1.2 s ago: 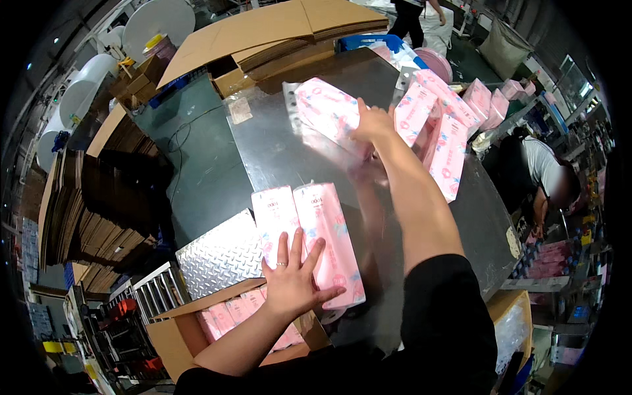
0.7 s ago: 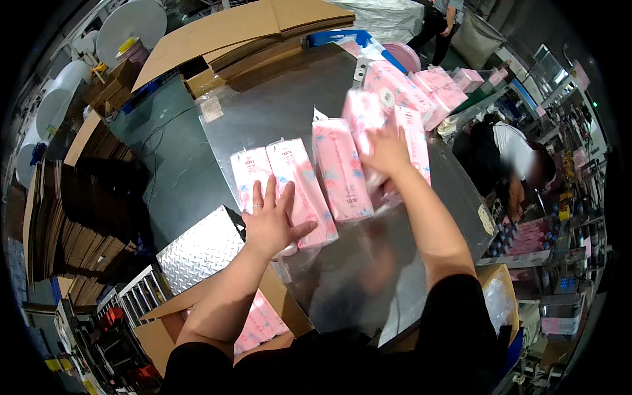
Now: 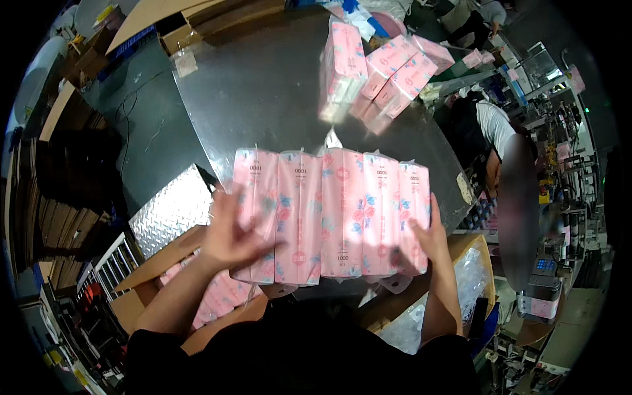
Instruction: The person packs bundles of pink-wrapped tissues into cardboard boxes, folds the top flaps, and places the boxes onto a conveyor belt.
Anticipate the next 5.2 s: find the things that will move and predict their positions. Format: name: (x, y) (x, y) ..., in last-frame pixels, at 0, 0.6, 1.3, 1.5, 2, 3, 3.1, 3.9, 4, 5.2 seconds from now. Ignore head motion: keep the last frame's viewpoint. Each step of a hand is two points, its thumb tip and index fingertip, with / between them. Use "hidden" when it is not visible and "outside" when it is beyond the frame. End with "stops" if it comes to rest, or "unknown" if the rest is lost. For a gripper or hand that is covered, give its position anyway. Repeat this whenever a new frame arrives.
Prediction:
bundle of pink tissue packs: (331, 217) (230, 269) (198, 297) (179, 312) (186, 299) hidden hidden hidden hidden hidden
brown cardboard box: (193, 291) (193, 291) (193, 291) (193, 291) (193, 291) (163, 316) (168, 310) (94, 335) (90, 329) (98, 364)
left hand: (264, 237)/(254, 196) (119, 284)/(158, 271) (168, 321)/(160, 300) (168, 349)/(152, 316) (188, 336)/(179, 311) (153, 310)/(147, 306) (152, 306)/(146, 304) (118, 320)/(102, 317) (130, 327)/(111, 320) unknown
right hand: (412, 216)/(428, 191) (366, 214)/(365, 197) (238, 268)/(249, 265) (210, 297)/(211, 269) (228, 313)/(209, 302) (226, 261)/(229, 244) (239, 249)/(244, 240) (112, 301)/(120, 287) (107, 301)/(116, 286) (154, 282)/(150, 272)

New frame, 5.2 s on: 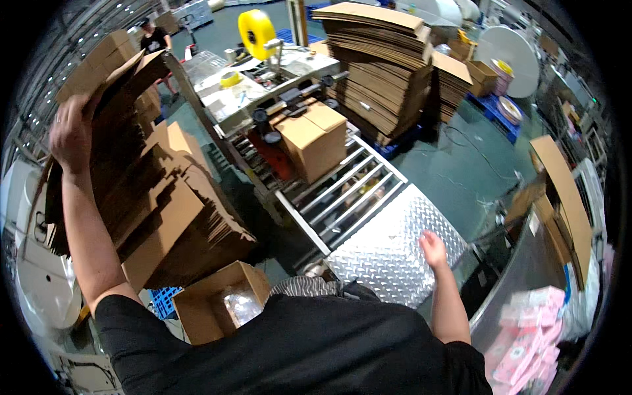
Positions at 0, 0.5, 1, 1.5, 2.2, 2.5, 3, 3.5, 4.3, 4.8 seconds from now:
brown cardboard box: (114, 84) (468, 199) (426, 257) (431, 247) (408, 251) (395, 223) (424, 269) (406, 291) (495, 339) (495, 339)
left hand: (90, 106)/(84, 100) (375, 3)/(367, 11) (398, 202)/(384, 187) (388, 229)/(392, 217) (375, 229)/(384, 201) (346, 170)/(344, 191) (366, 237)/(373, 220) (360, 237)/(364, 223) (548, 308)/(557, 286) (520, 325)/(529, 313)
right hand: (420, 240)/(422, 233) (453, 273)/(473, 248) (437, 299)/(451, 287) (416, 307)/(424, 315) (453, 288)/(464, 282) (416, 294)/(413, 291) (385, 276)/(391, 270) (431, 325)/(445, 317) (505, 382)/(501, 393) (512, 368)/(507, 376)

